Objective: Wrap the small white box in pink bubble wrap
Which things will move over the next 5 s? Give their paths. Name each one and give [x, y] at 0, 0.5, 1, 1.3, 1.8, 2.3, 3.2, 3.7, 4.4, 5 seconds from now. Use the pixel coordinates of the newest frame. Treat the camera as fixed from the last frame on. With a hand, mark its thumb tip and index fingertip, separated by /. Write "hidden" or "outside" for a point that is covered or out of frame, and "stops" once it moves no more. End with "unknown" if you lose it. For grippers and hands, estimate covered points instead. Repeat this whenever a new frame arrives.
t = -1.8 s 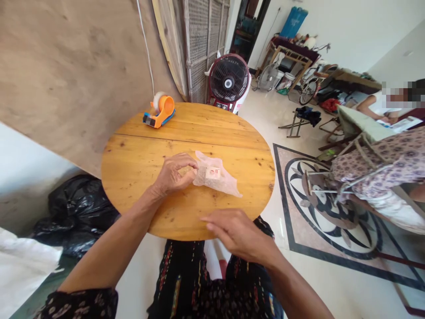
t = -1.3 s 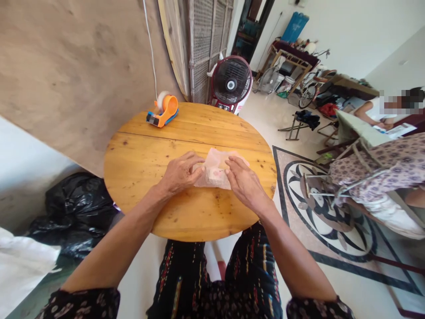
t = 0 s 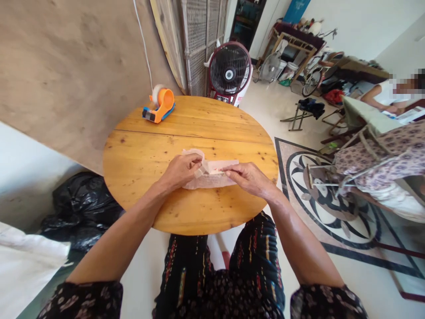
small white box: [215, 172] [215, 172] [215, 172] [215, 172] [215, 172] [215, 172] [216, 169] [255, 164] stops
pink bubble wrap sheet: [211, 172] [214, 172] [213, 174] [212, 172] [213, 176] [213, 175] [212, 181] [212, 180] [209, 174] [209, 177]
left hand: [200, 164]/[203, 166] [199, 181]/[209, 156] [201, 176]/[212, 159] [203, 182]/[214, 154] [211, 191]/[213, 154] [211, 191]/[215, 153] [212, 191]/[215, 158] [210, 191]/[214, 157] [209, 192]/[212, 154] [209, 185]/[208, 157]
right hand: [228, 172]/[219, 173] [225, 172]/[215, 156] [228, 163]/[218, 151] [224, 159]/[216, 152] [222, 153]/[216, 151] [220, 160]/[212, 154] [216, 178]/[212, 162] [254, 170]/[256, 156] [208, 175]/[209, 151] [216, 177]/[215, 154]

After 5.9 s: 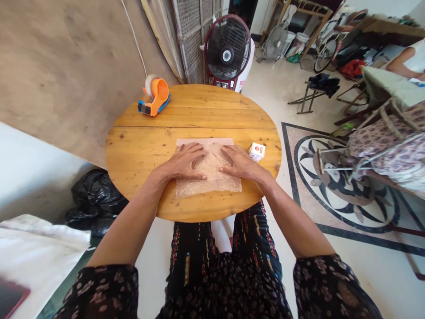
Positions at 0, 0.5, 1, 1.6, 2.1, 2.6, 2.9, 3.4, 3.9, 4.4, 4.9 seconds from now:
small white box: [257, 152] [257, 152] [257, 152] [255, 152] [260, 150] [214, 167] [211, 163] [207, 157] stops
left hand: [206, 179]/[208, 154] [204, 180]/[208, 157] [205, 179]/[208, 153] [203, 180]/[210, 154] [203, 180]/[210, 153] [203, 179]/[210, 157] [203, 180]/[207, 155] [203, 181]/[208, 145] [203, 181]/[208, 146] [203, 175]/[206, 138] [202, 175]/[203, 140]
right hand: [221, 169]/[220, 150] [217, 171]/[215, 153] [220, 171]/[218, 151] [249, 159]/[251, 142] [253, 157]/[256, 146] [212, 179]/[206, 163] [208, 174]/[205, 162] [205, 167]/[200, 147] [209, 166]/[203, 150] [211, 159]/[209, 139] [222, 139]/[219, 130]

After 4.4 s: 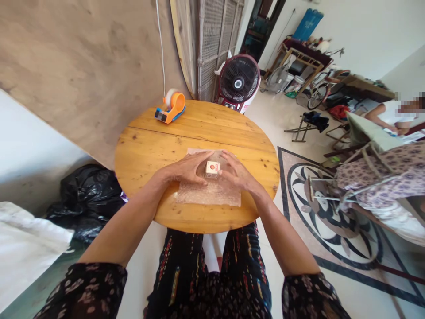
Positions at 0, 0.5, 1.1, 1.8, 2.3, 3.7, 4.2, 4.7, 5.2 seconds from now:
left hand: [208, 186]/[216, 152] [206, 185]/[211, 153] [206, 186]/[208, 152] [204, 184]/[206, 152] [205, 180]/[208, 153] [199, 162]/[202, 150] [201, 164]/[204, 152] [197, 180]/[201, 152] [201, 185]/[202, 157]
right hand: [218, 172]/[218, 153] [229, 155]/[226, 146] [231, 153]/[228, 147] [230, 150]/[228, 142] [223, 172]/[218, 155] [232, 158]/[228, 148] [225, 172]/[223, 156] [234, 176]/[227, 160] [231, 177]/[228, 168]

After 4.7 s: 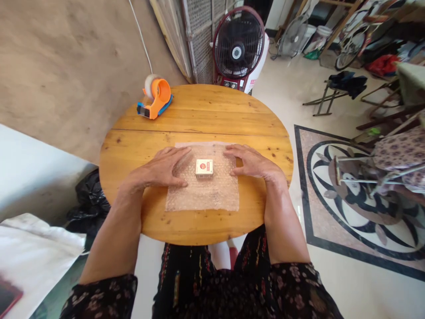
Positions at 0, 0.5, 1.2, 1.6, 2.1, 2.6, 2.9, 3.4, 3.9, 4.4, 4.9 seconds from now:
pink bubble wrap sheet: [203, 176] [202, 176] [199, 181] [200, 180] [204, 178] [202, 180] [201, 180] [198, 177] [193, 166] [200, 164] [200, 164]
left hand: [187, 183]/[190, 148] [192, 189]/[193, 154] [192, 190]/[193, 165] [193, 188]/[194, 155] [194, 183]/[200, 155] [198, 178]/[205, 156] [198, 179]/[204, 153] [189, 179]/[204, 151] [189, 177]/[199, 151] [195, 174]/[199, 156] [192, 166]/[191, 166]
right hand: [232, 173]/[223, 155] [227, 177]/[222, 166] [225, 204]/[214, 198] [214, 170]/[205, 155] [224, 161]/[221, 151] [225, 170]/[216, 154] [219, 175]/[214, 150] [213, 217]/[205, 188] [210, 184]/[206, 184] [213, 163]/[213, 165] [211, 161]/[211, 163]

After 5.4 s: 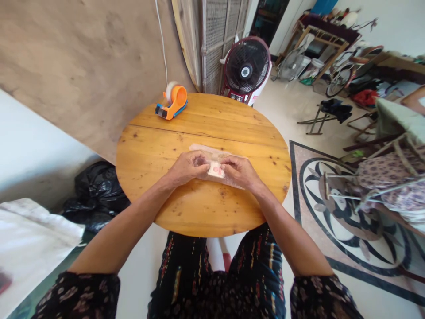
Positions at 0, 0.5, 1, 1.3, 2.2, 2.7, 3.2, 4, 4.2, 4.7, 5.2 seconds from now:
small white box: [216, 169] [216, 169] [215, 169] [214, 169] [209, 168] [210, 166] [212, 167] [216, 168] [218, 169] [221, 169] [224, 171]
pink bubble wrap sheet: [215, 166] [216, 165] [214, 164] [214, 163] [207, 166] [208, 165] [214, 165] [221, 166] [220, 168] [222, 167] [228, 171]
left hand: [208, 167]/[206, 166] [208, 166]/[209, 163] [208, 165]/[210, 162] [209, 165]/[209, 163] [201, 169]/[194, 168] [205, 170]/[201, 161] [212, 167]/[208, 165] [220, 169]/[219, 169] [217, 173]/[220, 171] stops
right hand: [223, 166]/[219, 167] [224, 166]/[216, 156] [223, 165]/[214, 161] [219, 169]/[215, 171] [220, 172]/[215, 174] unknown

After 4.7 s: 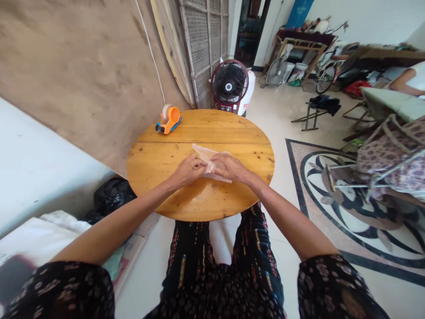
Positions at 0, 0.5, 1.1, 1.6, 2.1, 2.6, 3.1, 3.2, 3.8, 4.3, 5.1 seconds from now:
small white box: [210, 167] [213, 168] [219, 167] hidden hidden hidden hidden hidden hidden hidden hidden
pink bubble wrap sheet: [209, 163] [215, 166] [217, 165] [217, 166] [219, 166] [218, 162] [218, 164] [219, 164] [215, 163] [215, 163] [209, 159]
left hand: [204, 168]/[208, 167] [206, 169]/[208, 167] [213, 173]/[212, 174] [215, 172]/[213, 176] [214, 172]/[212, 176] [212, 171]/[211, 177] [213, 171]/[212, 177] [213, 171]/[212, 177] [213, 171]/[212, 177] [213, 171]/[216, 175] [211, 171]/[212, 169]
right hand: [213, 170]/[210, 160] [229, 174]/[232, 168] [232, 168]/[234, 169] [228, 163]/[228, 167] [227, 163]/[233, 167] [223, 169]/[225, 169] [224, 167]/[227, 169] [224, 164]/[227, 166] [226, 164]/[228, 165] [223, 162]/[225, 156] [213, 162]/[216, 151]

